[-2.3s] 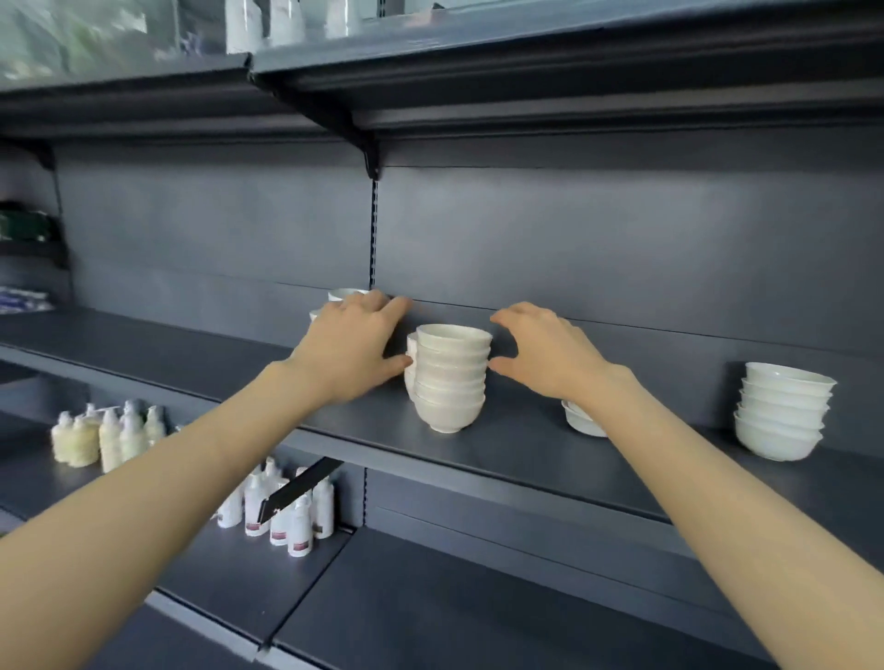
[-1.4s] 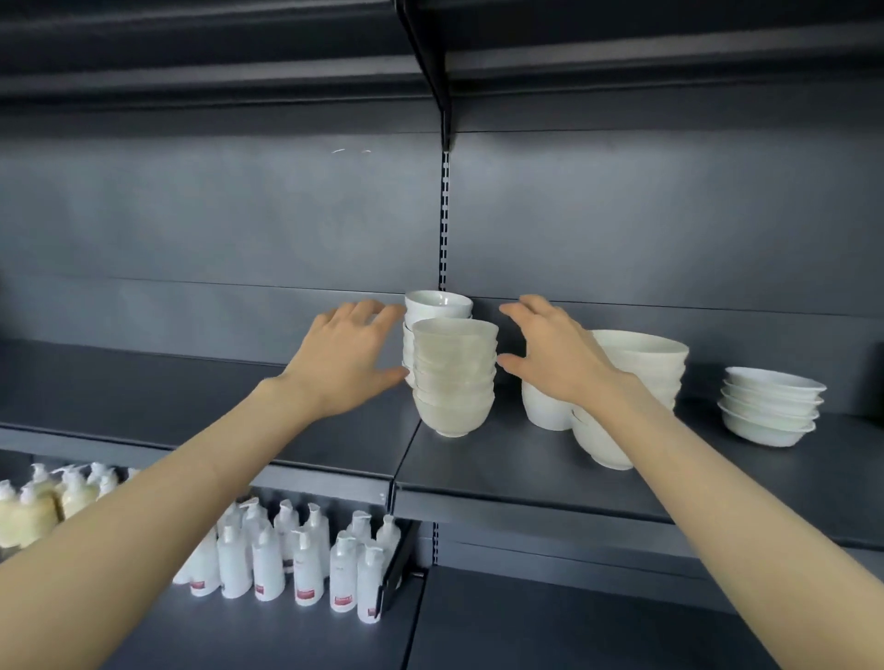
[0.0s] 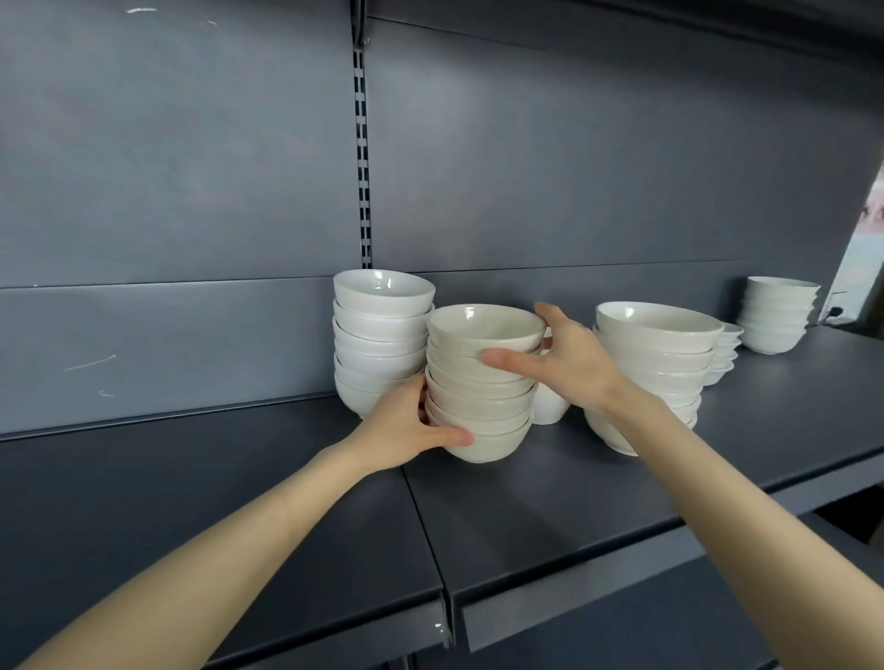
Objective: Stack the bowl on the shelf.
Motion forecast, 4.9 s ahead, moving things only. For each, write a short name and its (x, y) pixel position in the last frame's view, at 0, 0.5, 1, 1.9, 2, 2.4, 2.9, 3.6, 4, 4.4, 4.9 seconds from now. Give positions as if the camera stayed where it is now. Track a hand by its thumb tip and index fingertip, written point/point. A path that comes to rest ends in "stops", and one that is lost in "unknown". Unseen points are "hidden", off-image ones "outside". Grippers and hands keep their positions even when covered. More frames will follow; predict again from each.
stack of bright white bowls: (381, 341) (381, 341) (381, 341) (372, 345) (374, 346) (351, 349) (329, 353) (332, 353) (330, 353) (334, 353) (339, 353)
left hand: (471, 438)/(459, 378) (480, 430)/(461, 387) (359, 387)/(336, 364) (362, 400)/(361, 357) (361, 400)/(358, 359) (341, 405)/(329, 363) (313, 414)/(313, 350) (325, 412)/(312, 362) (325, 413)/(315, 354) (324, 413)/(314, 350) (329, 421)/(315, 356)
right hand: (486, 354)/(523, 314) (496, 346)/(533, 292) (430, 297)/(455, 260) (333, 320)/(410, 290) (342, 322)/(410, 289) (327, 326)/(392, 287) (302, 332)/(386, 266) (301, 330)/(371, 277) (306, 317)/(363, 287) (313, 324)/(373, 290) (299, 366)/(361, 313)

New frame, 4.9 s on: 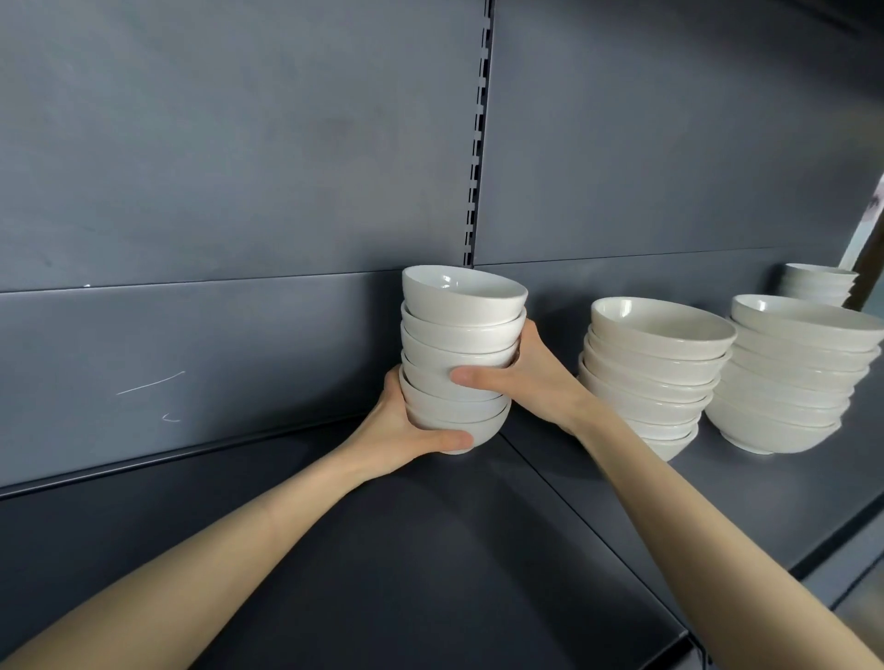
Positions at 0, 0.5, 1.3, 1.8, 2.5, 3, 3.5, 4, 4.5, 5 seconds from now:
stack of bright white bowls: (460, 359) (461, 358) (484, 372) outside hidden hidden hidden hidden hidden hidden
left hand: (465, 439)/(422, 361) (465, 436)/(421, 361) (507, 475)/(434, 392) outside unknown
right hand: (445, 379)/(479, 311) (446, 376)/(480, 323) (494, 402)/(520, 336) outside/(406, 549) unknown

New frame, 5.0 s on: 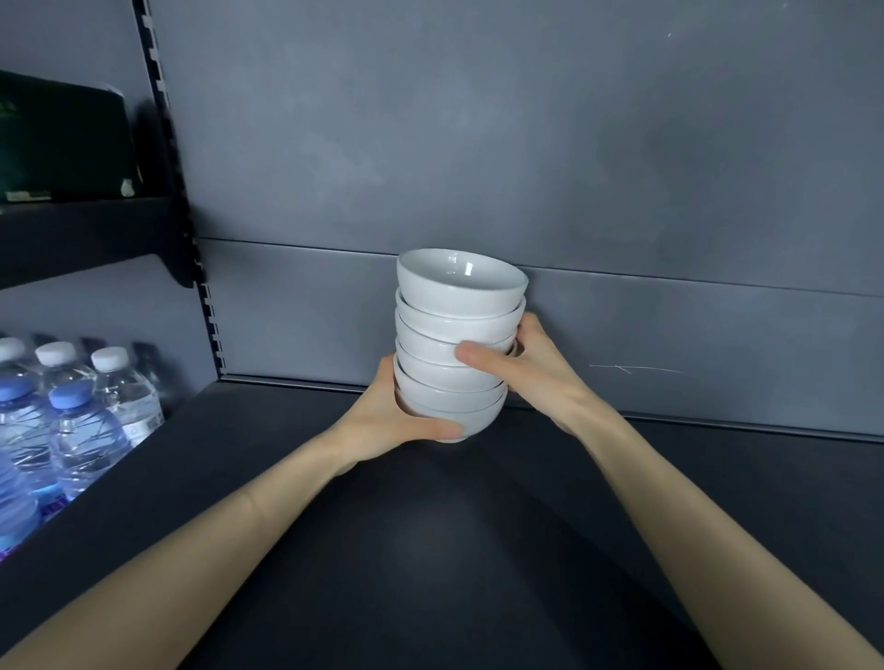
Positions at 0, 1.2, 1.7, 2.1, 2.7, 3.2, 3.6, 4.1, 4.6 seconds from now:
left hand: (454, 433)/(445, 357) (447, 276)/(419, 226) (442, 290)/(432, 271) (446, 284)/(430, 256) (466, 353)/(430, 266) (472, 343)/(430, 279) stops
right hand: (451, 352)/(485, 309) (477, 330)/(496, 284) (481, 332)/(498, 287) (480, 333)/(495, 287) (461, 380)/(487, 326) (463, 378)/(487, 326) (461, 379)/(485, 329) (455, 411)/(487, 333) (460, 409)/(476, 334)

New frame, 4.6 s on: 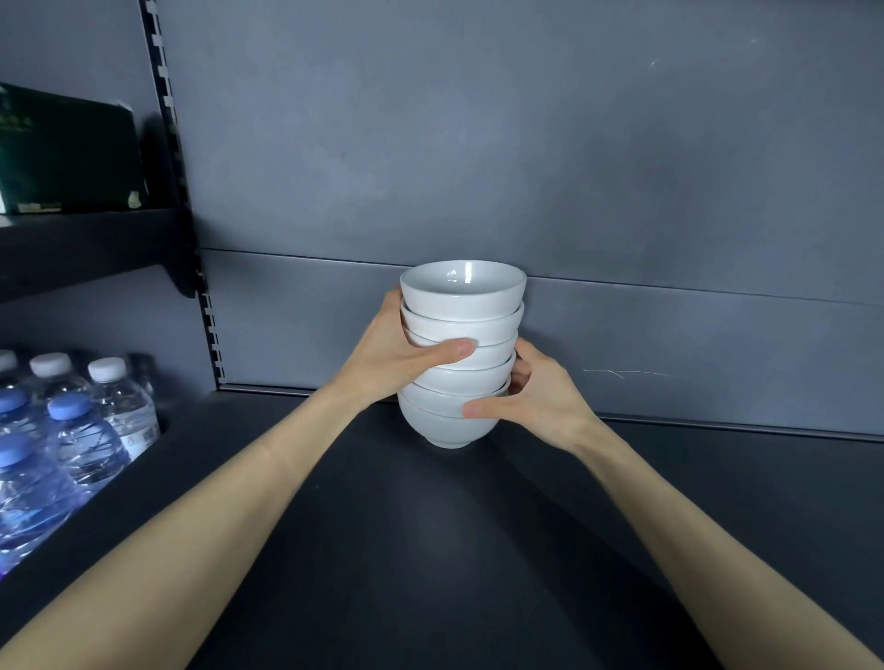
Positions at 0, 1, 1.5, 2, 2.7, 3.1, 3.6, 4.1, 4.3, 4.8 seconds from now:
left hand: (474, 346)/(437, 286) (462, 316)/(431, 272) (460, 319)/(436, 270) (703, 331)/(690, 237) unknown
right hand: (463, 412)/(476, 340) (462, 415)/(482, 343) (473, 411)/(496, 341) (758, 375)/(770, 311) unknown

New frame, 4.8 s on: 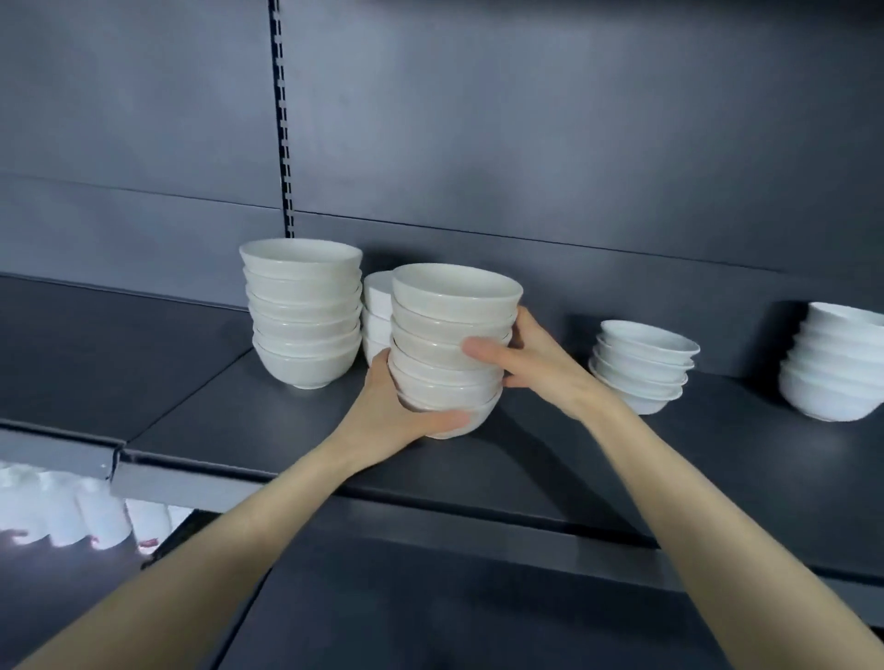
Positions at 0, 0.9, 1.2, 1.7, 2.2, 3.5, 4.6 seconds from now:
stack of cream bowls: (450, 349) (457, 344) (408, 362) outside outside outside outside
left hand: (470, 423)/(432, 348) (468, 421)/(466, 342) (437, 454)/(407, 359) outside outside outside outside
right hand: (467, 347)/(478, 312) (479, 340)/(479, 300) (425, 352)/(431, 304) outside outside outside outside

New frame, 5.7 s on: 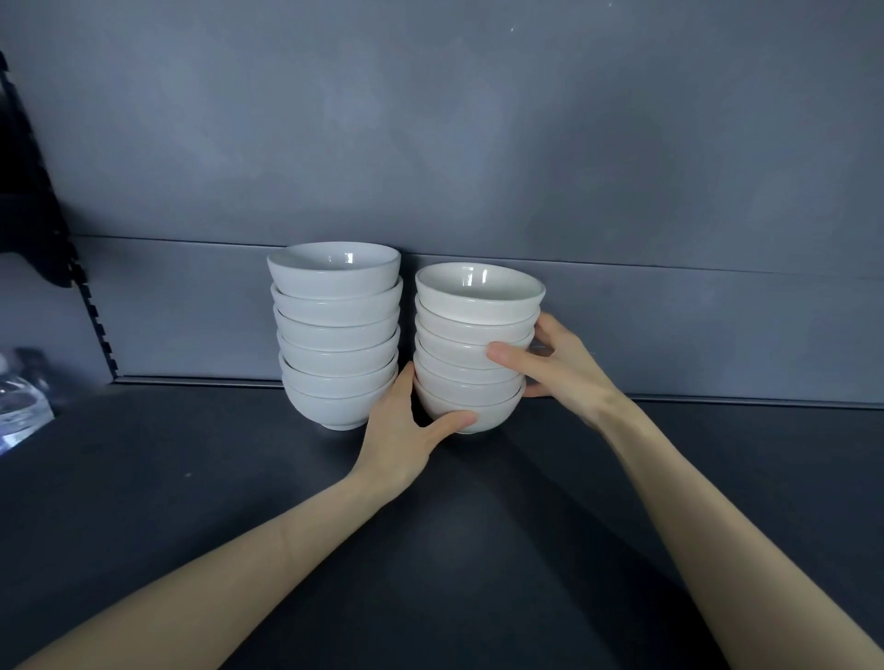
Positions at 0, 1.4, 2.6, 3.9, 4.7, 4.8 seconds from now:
stack of cream bowls: (474, 347) (457, 336) stops
left hand: (472, 411)/(443, 353) (661, 382)/(638, 327) unknown
right hand: (488, 349)/(501, 308) (775, 396)/(772, 337) unknown

